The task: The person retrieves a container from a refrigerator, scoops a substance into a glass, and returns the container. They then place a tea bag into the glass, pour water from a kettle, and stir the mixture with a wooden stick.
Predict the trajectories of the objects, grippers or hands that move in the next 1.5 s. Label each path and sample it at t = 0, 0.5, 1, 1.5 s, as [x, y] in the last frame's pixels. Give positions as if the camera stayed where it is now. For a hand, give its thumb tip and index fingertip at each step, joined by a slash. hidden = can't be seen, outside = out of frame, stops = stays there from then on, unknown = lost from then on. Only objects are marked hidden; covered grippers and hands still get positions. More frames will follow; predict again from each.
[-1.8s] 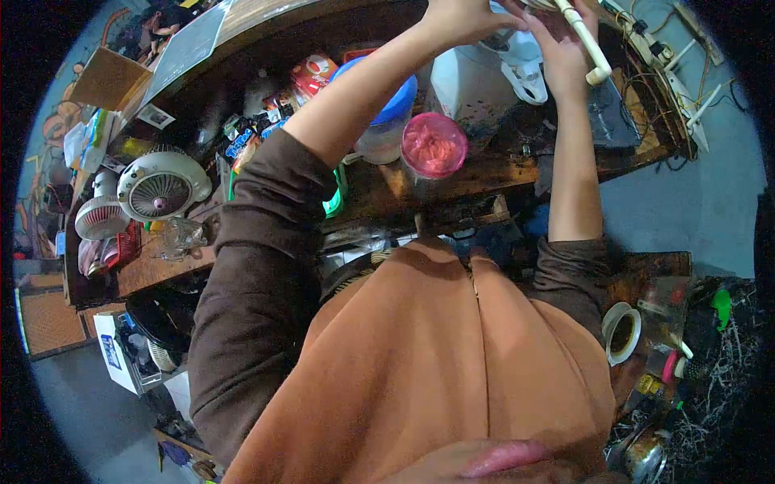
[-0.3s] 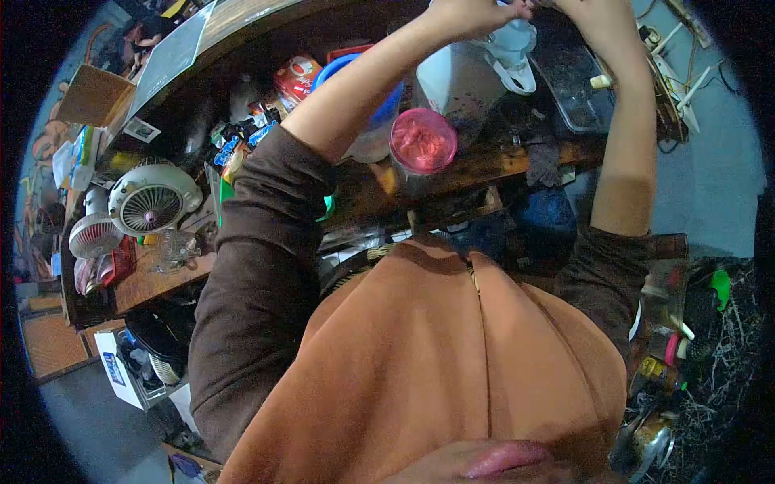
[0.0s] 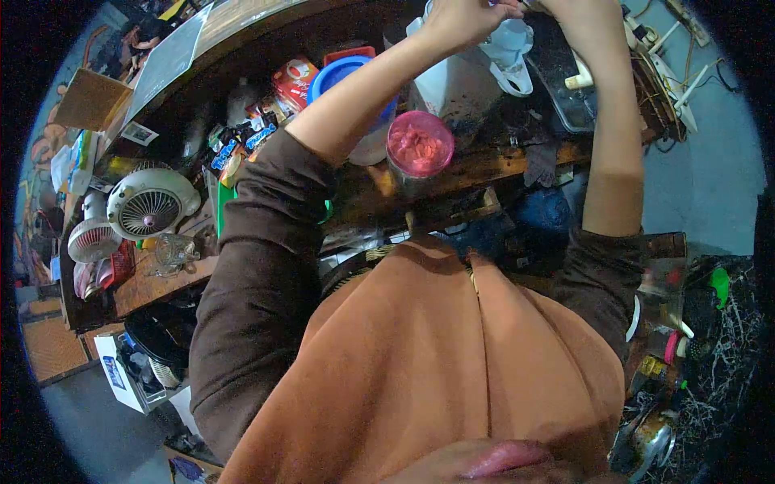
cream pump stopper with spout tube: [580, 65] [580, 66] [550, 44] [512, 54]
left hand: [514, 9]/outside [509, 20]/[508, 12] [489, 13]/[488, 2] [452, 3]/outside
right hand: outside outside outside [461, 11]/[477, 2]

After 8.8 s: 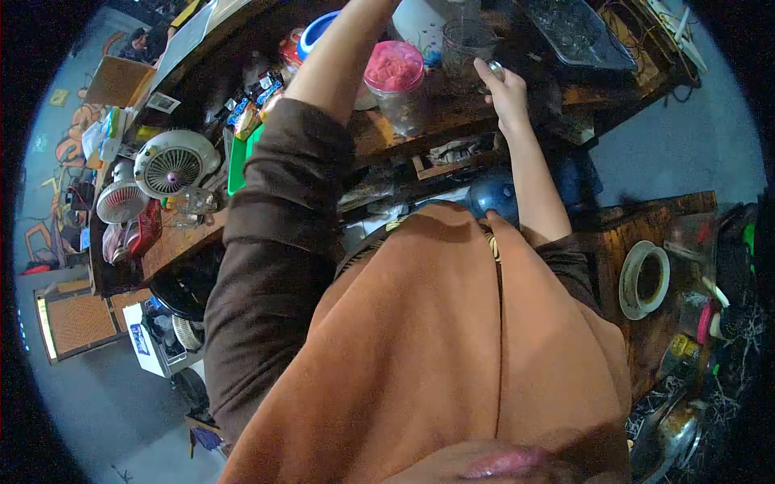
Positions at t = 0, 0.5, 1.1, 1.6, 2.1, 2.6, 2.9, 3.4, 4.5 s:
clear glass mug: [177, 211] [177, 211] [177, 211] [180, 222] [193, 228] [242, 199] [454, 145] [459, 85] [455, 87]
patterned glass mug: [199, 203] [199, 203] [199, 203] [199, 203] [190, 214] [373, 171] [543, 163] [573, 185] [533, 133]

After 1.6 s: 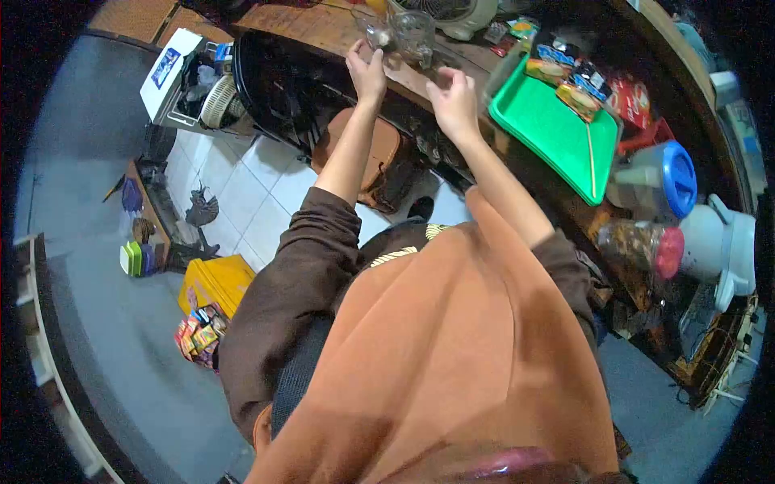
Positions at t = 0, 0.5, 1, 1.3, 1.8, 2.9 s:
clear glass mug: [374, 28] [376, 45] [566, 190] [628, 324] [651, 276] [649, 273]
patterned glass mug: [414, 38] [419, 49] [619, 312] [630, 377] [619, 394] [641, 354]
left hand: [379, 48]/[359, 39] [359, 42]/[363, 54] [498, 118]/[536, 124] [624, 297]/[613, 304] [642, 271]/[632, 269] [623, 262]/[629, 228]
right hand: [430, 80]/[441, 71] [426, 72]/[427, 81] [590, 330]/[595, 334] [609, 382]/[601, 399] [598, 400]/[592, 417] [621, 357]/[614, 377]

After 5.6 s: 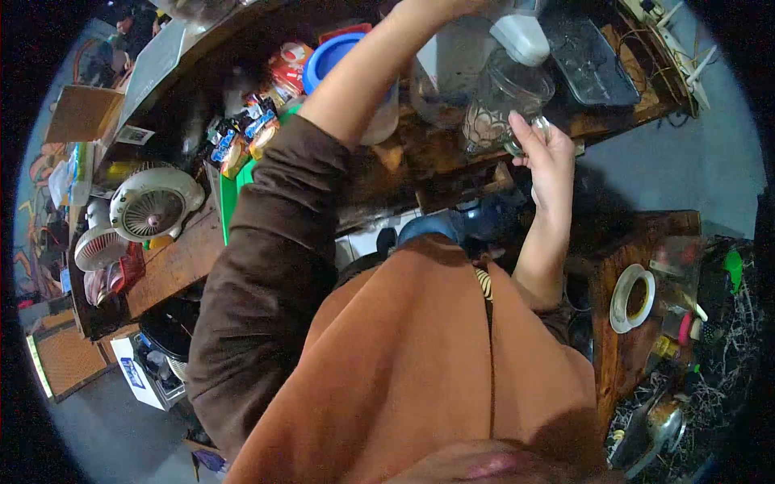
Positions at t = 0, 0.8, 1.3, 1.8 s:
clear glass mug: hidden hidden [478, 132] [531, 141]
patterned glass mug: hidden [478, 127] [383, 165] [378, 146]

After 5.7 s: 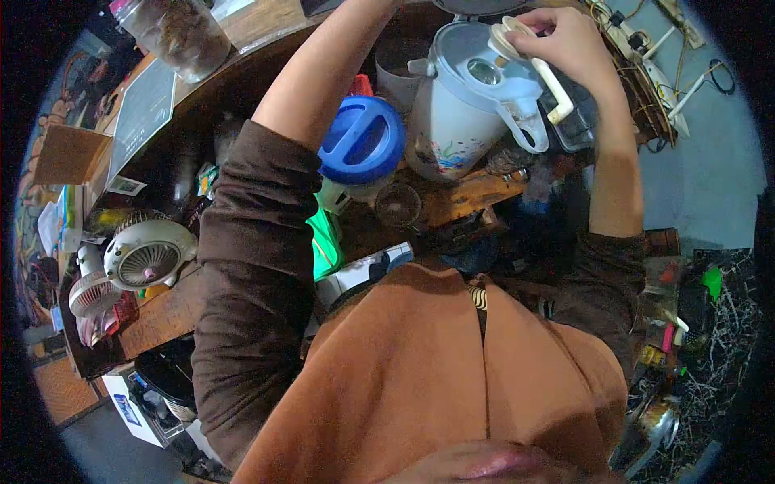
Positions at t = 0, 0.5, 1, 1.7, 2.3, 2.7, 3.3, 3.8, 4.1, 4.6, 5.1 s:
thin wooden stick: [310, 232] [310, 232] [310, 232] [292, 217] [506, 220] [607, 108] [539, 45] [524, 28] [533, 24] [532, 38] [540, 30]

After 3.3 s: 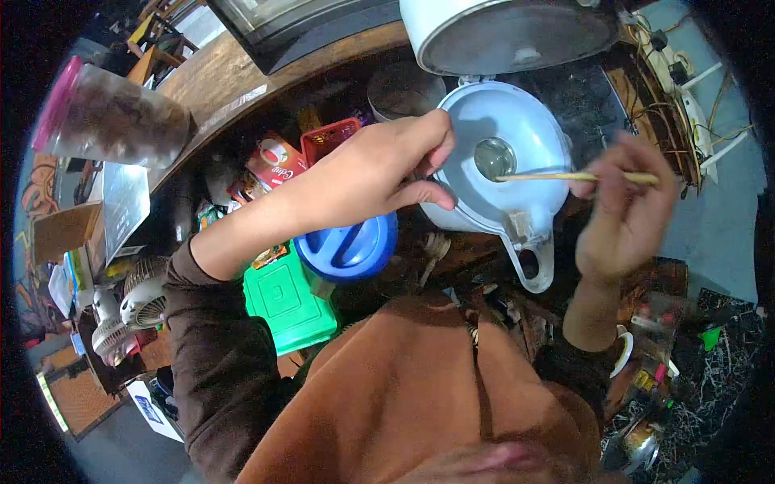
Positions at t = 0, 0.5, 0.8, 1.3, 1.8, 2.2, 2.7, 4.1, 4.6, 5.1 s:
cream pump stopper with spout tube: [434, 252] [434, 252] [434, 252] [434, 252] [434, 252] [434, 252] [434, 252] [434, 252] [474, 289] [699, 270]
thin wooden stick: [575, 177] [565, 149] [581, 165] [570, 165] [584, 188] [565, 167] [587, 234] [474, 262] stops
left hand: [448, 210]/[425, 161] [450, 209]/[430, 162] [452, 209]/[428, 160] [453, 209]/[426, 159] [450, 211]/[425, 160] [453, 209]/[425, 158] [490, 189]/[512, 151] [557, 224]/[547, 177] [555, 195]/[558, 170] [649, 246]/[647, 218]
right hand: [612, 166]/[630, 129] [609, 122]/[614, 104] [630, 176]/[642, 159] [628, 174]/[639, 166] [640, 203]/[640, 181] [612, 171]/[626, 156] [683, 313]/[690, 292] [464, 264]/[475, 250] [472, 287]/[504, 274] [717, 255]/[730, 210]

